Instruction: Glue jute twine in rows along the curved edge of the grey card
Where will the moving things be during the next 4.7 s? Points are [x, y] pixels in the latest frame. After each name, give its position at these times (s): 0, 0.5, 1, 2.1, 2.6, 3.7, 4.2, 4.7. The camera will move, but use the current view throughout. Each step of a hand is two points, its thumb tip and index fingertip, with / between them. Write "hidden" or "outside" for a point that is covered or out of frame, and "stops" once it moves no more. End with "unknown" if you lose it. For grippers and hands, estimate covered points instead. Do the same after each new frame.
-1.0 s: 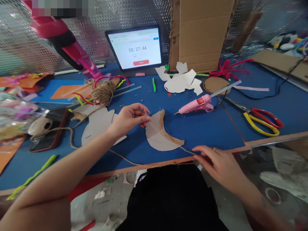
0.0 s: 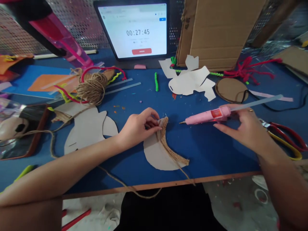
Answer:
pink hot glue gun: [210, 116] [214, 105] [204, 102] [199, 103] stops
grey crescent card with twine rows: [161, 152] [161, 154] [163, 157] [161, 161] [160, 161] [164, 163] [164, 164] [163, 161]
jute twine strand: [173, 157] [162, 161] [158, 162] [155, 170] [155, 170] [156, 172] [156, 171] [158, 171]
left hand: [161, 128]/[158, 121] [155, 137]/[158, 138] [159, 140]/[161, 139] [159, 144]/[162, 142] [159, 142]/[163, 141] [164, 150]/[166, 147] [162, 148]/[166, 147] [161, 148]/[167, 146]
right hand: [215, 124]/[220, 111] [210, 118]/[211, 116] [203, 112]/[202, 112] [175, 124]/[176, 126] [171, 132]/[173, 134] [169, 130]/[171, 133] [166, 129]/[169, 131] outside

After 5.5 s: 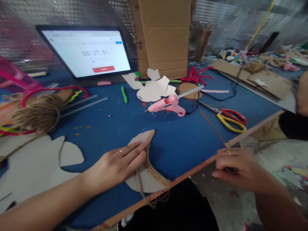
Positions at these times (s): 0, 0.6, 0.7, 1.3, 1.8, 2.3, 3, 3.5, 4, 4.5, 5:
jute twine strand: [140, 183] [135, 185] [135, 186] [142, 176] [149, 173] [149, 172] [147, 171] [148, 171] [147, 172] stops
left hand: [137, 159]/[145, 155] [136, 157]/[143, 154] [137, 158]/[143, 154] [135, 141]/[137, 142] [146, 133]/[145, 134] [145, 135]/[146, 136] [144, 136]/[150, 132] [142, 136]/[150, 130] [144, 136]/[150, 131] stops
right hand: [212, 170]/[225, 175] [164, 142]/[159, 128] [167, 143]/[162, 131] [162, 182]/[151, 172] [165, 178]/[152, 171] [166, 179]/[152, 172] [165, 178]/[152, 171] [165, 178]/[152, 170] [165, 178]/[152, 170] [165, 179]/[151, 170] [164, 178]/[146, 170]

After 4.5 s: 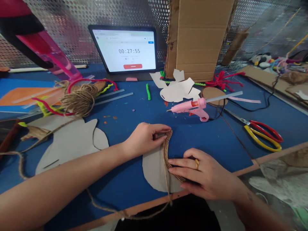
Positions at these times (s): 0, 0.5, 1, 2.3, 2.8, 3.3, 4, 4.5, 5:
jute twine strand: [166, 172] [165, 173] [166, 174] [166, 173] [166, 173] [166, 175] [176, 174] [177, 165] [176, 166]
left hand: [164, 136]/[171, 130] [164, 137]/[172, 132] [164, 136]/[172, 131] [165, 136]/[170, 132] [167, 136]/[170, 136] [167, 136]/[169, 136] [181, 137]/[184, 134] [179, 136]/[178, 132] [178, 138]/[173, 141]
right hand: [183, 183]/[170, 170] [182, 181]/[164, 169] [181, 182]/[163, 171] [181, 180]/[164, 169] [181, 181]/[163, 169] [180, 188]/[164, 170] [192, 184]/[177, 168] [227, 146]/[217, 142] [210, 119]/[204, 107]

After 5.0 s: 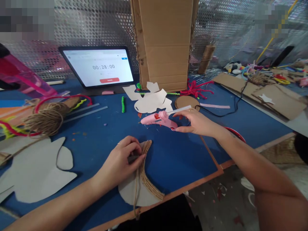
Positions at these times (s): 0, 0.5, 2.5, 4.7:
pink hot glue gun: [156, 119] [156, 120] [175, 128] [160, 126]
grey crescent card with twine rows: [137, 184] [137, 184] [137, 184] [143, 179]
jute twine strand: [138, 184] [131, 186] [136, 183] [121, 201]
left hand: [143, 153]/[140, 156] [138, 156]/[138, 159] [141, 162]/[139, 159] [136, 177]/[142, 171]
right hand: [175, 131]/[173, 118] [164, 130]/[164, 125] [173, 131]/[173, 131] [168, 134]/[174, 128]

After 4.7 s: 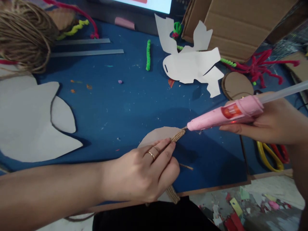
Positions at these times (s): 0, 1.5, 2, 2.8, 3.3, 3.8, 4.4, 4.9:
pink hot glue gun: [226, 114] hidden [241, 102] hidden [190, 100] [194, 102] stops
grey crescent card with twine rows: [159, 160] [159, 160] [159, 160] [160, 165] [159, 168] [160, 169] [159, 171] [159, 171]
jute twine strand: [149, 203] [148, 204] [147, 205] [148, 204] [151, 202] [161, 177] [159, 169] [158, 169]
left hand: [171, 176]/[170, 163] [172, 170]/[171, 161] [172, 169]/[171, 162] [174, 166]/[172, 161] [169, 163]/[169, 161] [160, 136]/[167, 133] [161, 134]/[166, 134] [161, 133]/[166, 133]

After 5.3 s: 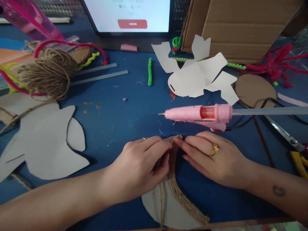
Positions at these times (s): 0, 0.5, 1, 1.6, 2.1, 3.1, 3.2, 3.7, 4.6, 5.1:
jute twine strand: [162, 194] [162, 194] [161, 194] [161, 195] [161, 196] [161, 203] stops
left hand: [166, 151]/[171, 153] [166, 153]/[174, 150] [166, 154]/[174, 151] [167, 154]/[175, 151] [167, 154]/[174, 150] [167, 159]/[174, 155] stops

